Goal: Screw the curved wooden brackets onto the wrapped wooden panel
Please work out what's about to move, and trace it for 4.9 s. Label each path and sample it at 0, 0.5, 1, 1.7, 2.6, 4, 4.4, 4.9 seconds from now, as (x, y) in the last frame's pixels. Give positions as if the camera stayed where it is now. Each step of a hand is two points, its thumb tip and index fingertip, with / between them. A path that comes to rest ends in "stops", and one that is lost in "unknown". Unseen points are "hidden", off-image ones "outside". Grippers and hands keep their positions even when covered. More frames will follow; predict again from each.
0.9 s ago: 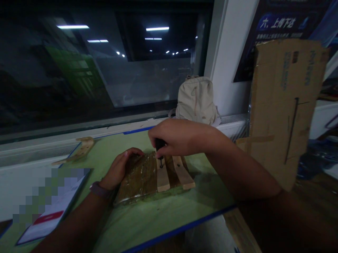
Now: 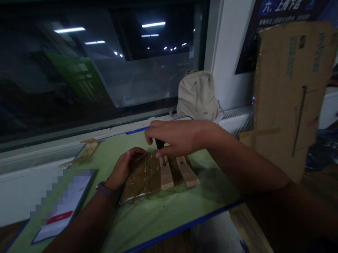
black-handled screwdriver: (161, 148) (164, 148) (165, 148) (161, 148) (169, 148) (164, 148) stops
right hand: (157, 153)/(151, 148) (154, 155)/(156, 147) (159, 158)/(155, 150) (161, 152)/(160, 151) (170, 153)/(167, 149) (160, 147)/(166, 145) (157, 147)/(167, 147) (157, 148)/(164, 148)

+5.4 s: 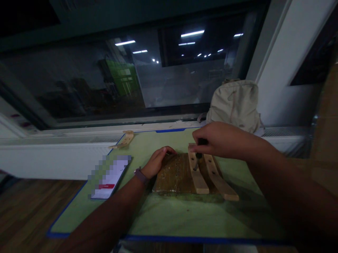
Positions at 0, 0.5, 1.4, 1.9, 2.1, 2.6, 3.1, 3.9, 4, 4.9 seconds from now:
right hand: (193, 149)/(201, 150) (192, 152)/(203, 151) (198, 155)/(192, 153) (198, 159)/(193, 154) (191, 152)/(201, 150) (191, 153)/(200, 150) (189, 150)/(199, 147) (198, 155)/(196, 152) (194, 153)/(199, 149) (202, 166)/(194, 159)

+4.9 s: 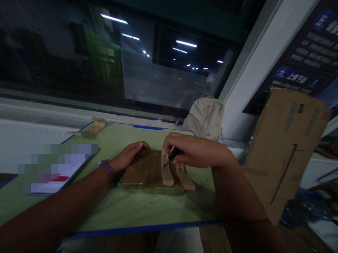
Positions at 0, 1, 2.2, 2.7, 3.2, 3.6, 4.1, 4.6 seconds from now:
black-handled screwdriver: (173, 154) (172, 151) (171, 151) (171, 151) (174, 147) (171, 149) stops
right hand: (172, 162)/(166, 155) (171, 152)/(167, 147) (164, 150)/(170, 146) (162, 150)/(169, 145) (167, 150)/(169, 143) (163, 148)/(170, 146) (160, 146)/(167, 147) (162, 151)/(171, 150)

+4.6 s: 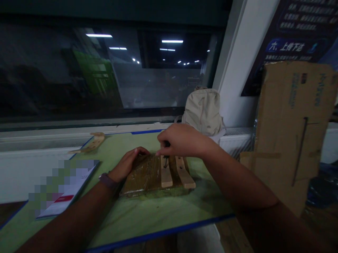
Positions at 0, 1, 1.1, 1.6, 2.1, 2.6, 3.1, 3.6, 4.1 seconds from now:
right hand: (158, 153)/(166, 150) (162, 152)/(169, 152) (163, 146)/(173, 148) (164, 150)/(170, 151) (165, 151)/(168, 153) (160, 149)/(168, 148) (157, 148)/(164, 149) (154, 147)/(160, 142) (160, 149)/(158, 146)

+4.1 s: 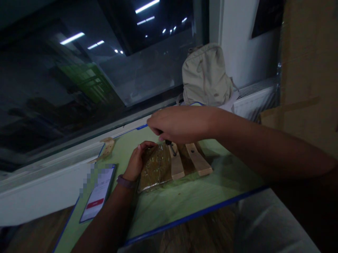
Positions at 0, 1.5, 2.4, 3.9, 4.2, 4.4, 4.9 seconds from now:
right hand: (162, 140)/(159, 137) (167, 148)/(156, 143) unknown

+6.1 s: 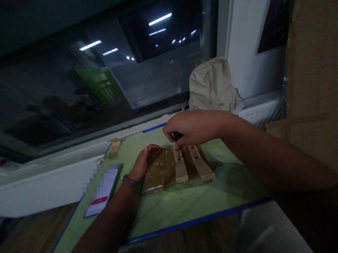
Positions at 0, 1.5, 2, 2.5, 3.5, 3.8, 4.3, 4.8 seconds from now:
left hand: (148, 145)/(161, 150) (147, 145)/(161, 149) (147, 145)/(161, 149) (148, 145)/(161, 149) (149, 145)/(162, 150) (151, 146)/(163, 151) (156, 147)/(164, 153) (143, 150)/(161, 155)
right hand: (175, 147)/(173, 145) (178, 147)/(169, 143) (174, 151)/(167, 145) (182, 149)/(169, 142) (169, 150)/(173, 144) (176, 151)/(174, 149) (167, 144)/(174, 138) (175, 139)/(171, 128)

